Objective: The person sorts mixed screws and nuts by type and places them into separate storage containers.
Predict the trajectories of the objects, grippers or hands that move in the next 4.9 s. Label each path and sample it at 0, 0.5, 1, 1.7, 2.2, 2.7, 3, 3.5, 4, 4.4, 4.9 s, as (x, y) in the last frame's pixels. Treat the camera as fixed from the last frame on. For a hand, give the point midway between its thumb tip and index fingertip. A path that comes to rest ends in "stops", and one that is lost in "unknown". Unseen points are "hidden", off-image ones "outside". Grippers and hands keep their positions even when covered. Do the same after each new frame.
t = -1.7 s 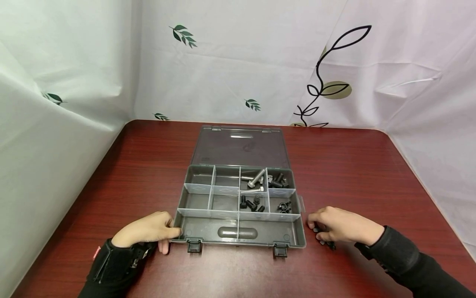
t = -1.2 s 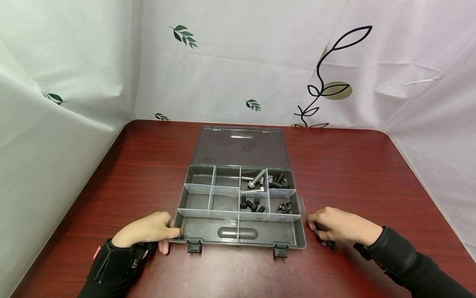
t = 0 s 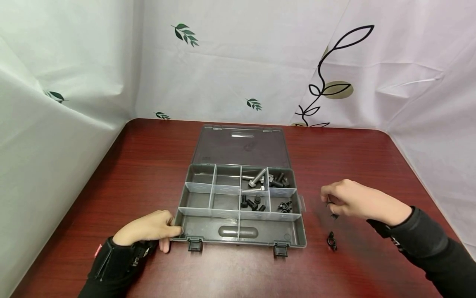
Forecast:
small black wing nuts: (332, 208) (328, 205) (320, 202) (306, 196) (297, 190) (286, 190) (278, 202) stops
right hand: (331, 207) (327, 203) (321, 201) (307, 193) (297, 190) (286, 187) (285, 186) (289, 185) (302, 184) (310, 185) (320, 189)

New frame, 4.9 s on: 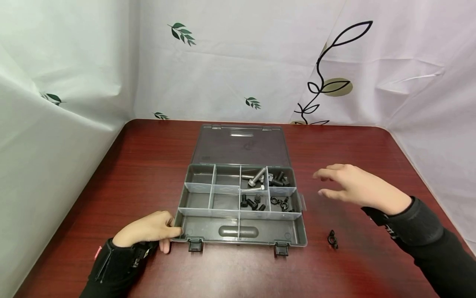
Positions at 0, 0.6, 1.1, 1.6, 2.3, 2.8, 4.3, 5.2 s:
small black wing nuts: (332, 239) (332, 239) (332, 239) (332, 239) (332, 239) (333, 239) (337, 222) (312, 201)
right hand: (320, 188) (333, 194) (338, 202) (339, 217) (333, 237) (332, 244) (338, 231) (317, 211)

